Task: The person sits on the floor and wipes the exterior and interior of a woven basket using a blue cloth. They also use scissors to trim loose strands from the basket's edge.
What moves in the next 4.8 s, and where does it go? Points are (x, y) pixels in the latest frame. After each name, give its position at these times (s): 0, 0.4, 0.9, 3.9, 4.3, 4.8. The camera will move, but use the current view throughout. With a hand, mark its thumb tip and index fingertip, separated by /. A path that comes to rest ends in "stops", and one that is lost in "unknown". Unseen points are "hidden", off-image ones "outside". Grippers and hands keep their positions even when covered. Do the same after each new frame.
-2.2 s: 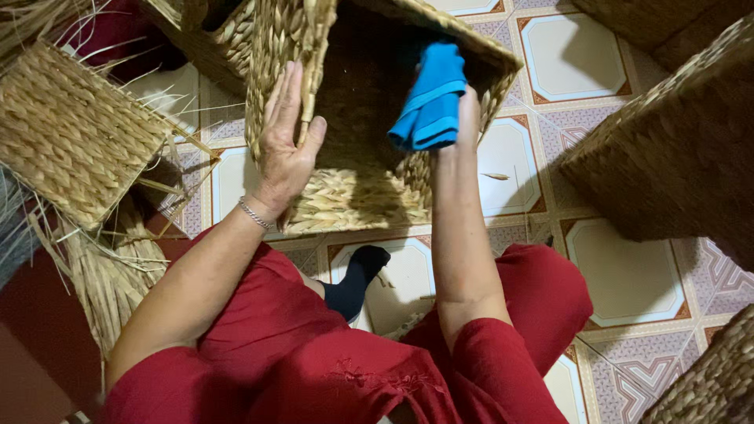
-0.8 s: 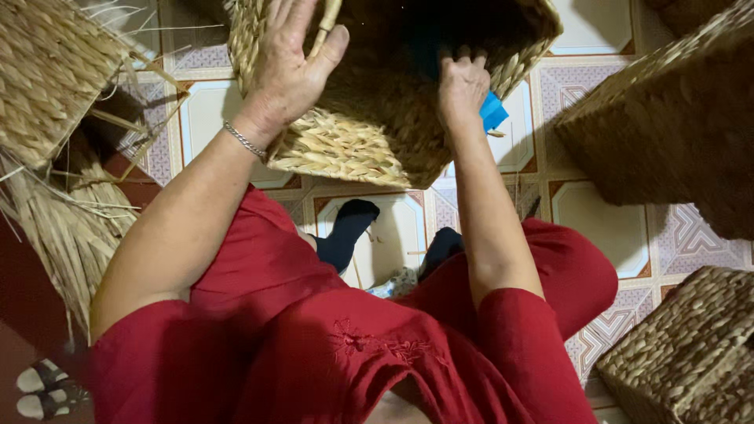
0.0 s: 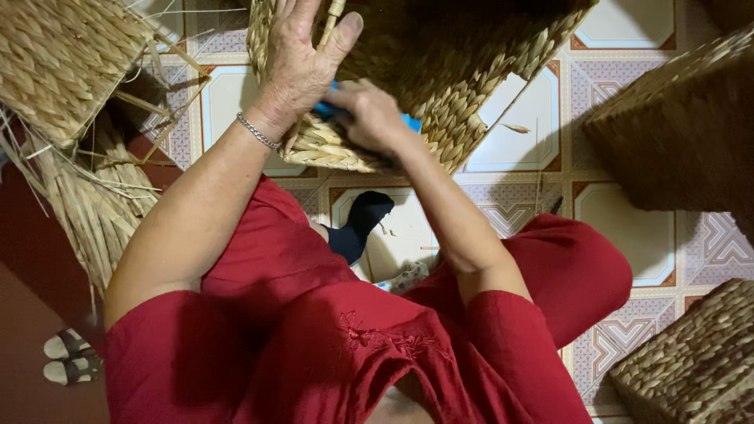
open woven basket: (406, 59) (395, 65) (395, 69) (390, 73) stops
blue cloth: (359, 108) (431, 53) (428, 61) (346, 86) (349, 88) (358, 97)
black-handled scissors: (556, 206) (556, 206) (556, 206) (623, 235) (544, 125) (496, 107)
left hand: (359, 24)/outside (338, 22)/outside (354, 35)/outside (338, 29)/(334, 30) (342, 37)/(337, 35) (343, 50)/(335, 39)
right hand: (349, 116)/(323, 92) (447, 66)/(449, 32) (413, 76)/(421, 32) (617, 247)/(641, 241) (562, 178)/(572, 134) (516, 170)/(517, 121)

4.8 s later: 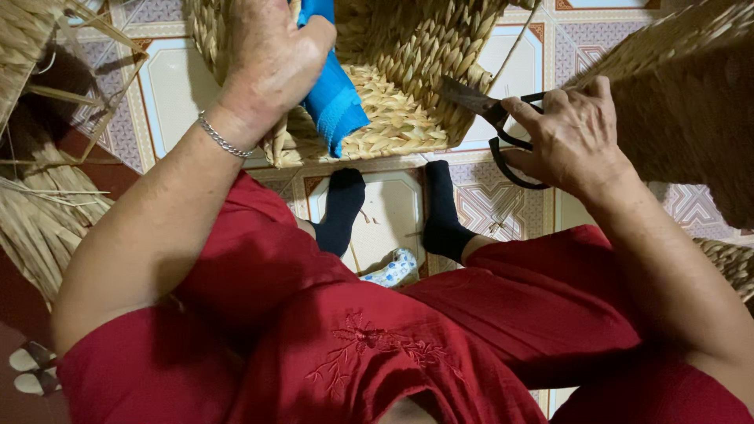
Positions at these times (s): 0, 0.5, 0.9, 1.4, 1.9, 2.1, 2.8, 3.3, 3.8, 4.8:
blue cloth: (330, 85) (335, 87) (333, 85) (332, 85) (329, 87) (332, 89) (332, 87) (331, 89) (314, 87) (304, 90)
black-handled scissors: (495, 115) (487, 125) (473, 122) (474, 118) (475, 124) (478, 123) (473, 123) (486, 125) (412, 118) (375, 109)
left hand: (308, 28)/(296, 15) (316, 29)/(307, 10) (313, 28)/(302, 16) (310, 26)/(298, 18) (307, 27)/(292, 21) (309, 31)/(295, 22) (307, 30)/(299, 14) (308, 29)/(295, 20) (294, 39)/outside (288, 59)/outside
right hand: (502, 154)/(503, 100) (491, 159)/(489, 108) (493, 147)/(480, 104) (504, 129)/(480, 96) (504, 135)/(481, 106) (509, 133)/(483, 106) (511, 122)/(479, 98) (499, 156)/(490, 108) (408, 140)/(429, 109) (366, 128)/(406, 126)

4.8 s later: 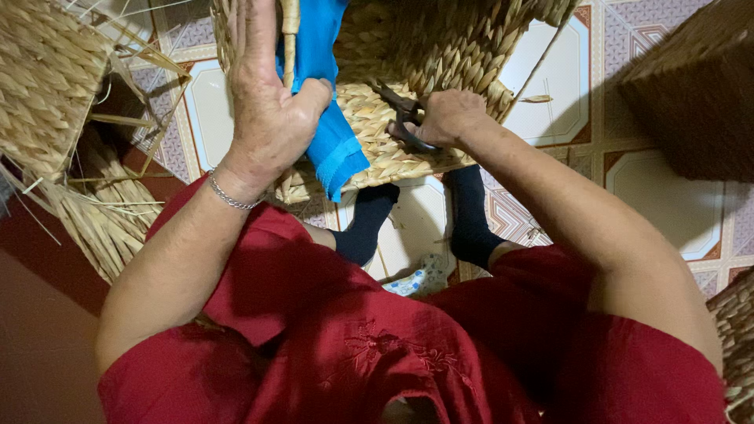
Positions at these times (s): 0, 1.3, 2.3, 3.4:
blue cloth: (326, 108) hidden (312, 116) (304, 110)
black-handled scissors: (404, 112) (507, 181) (497, 196) (537, 192)
right hand: (395, 134)/(437, 128) (512, 218)/(514, 161) (507, 237)/(509, 178) (552, 216)/(527, 173)

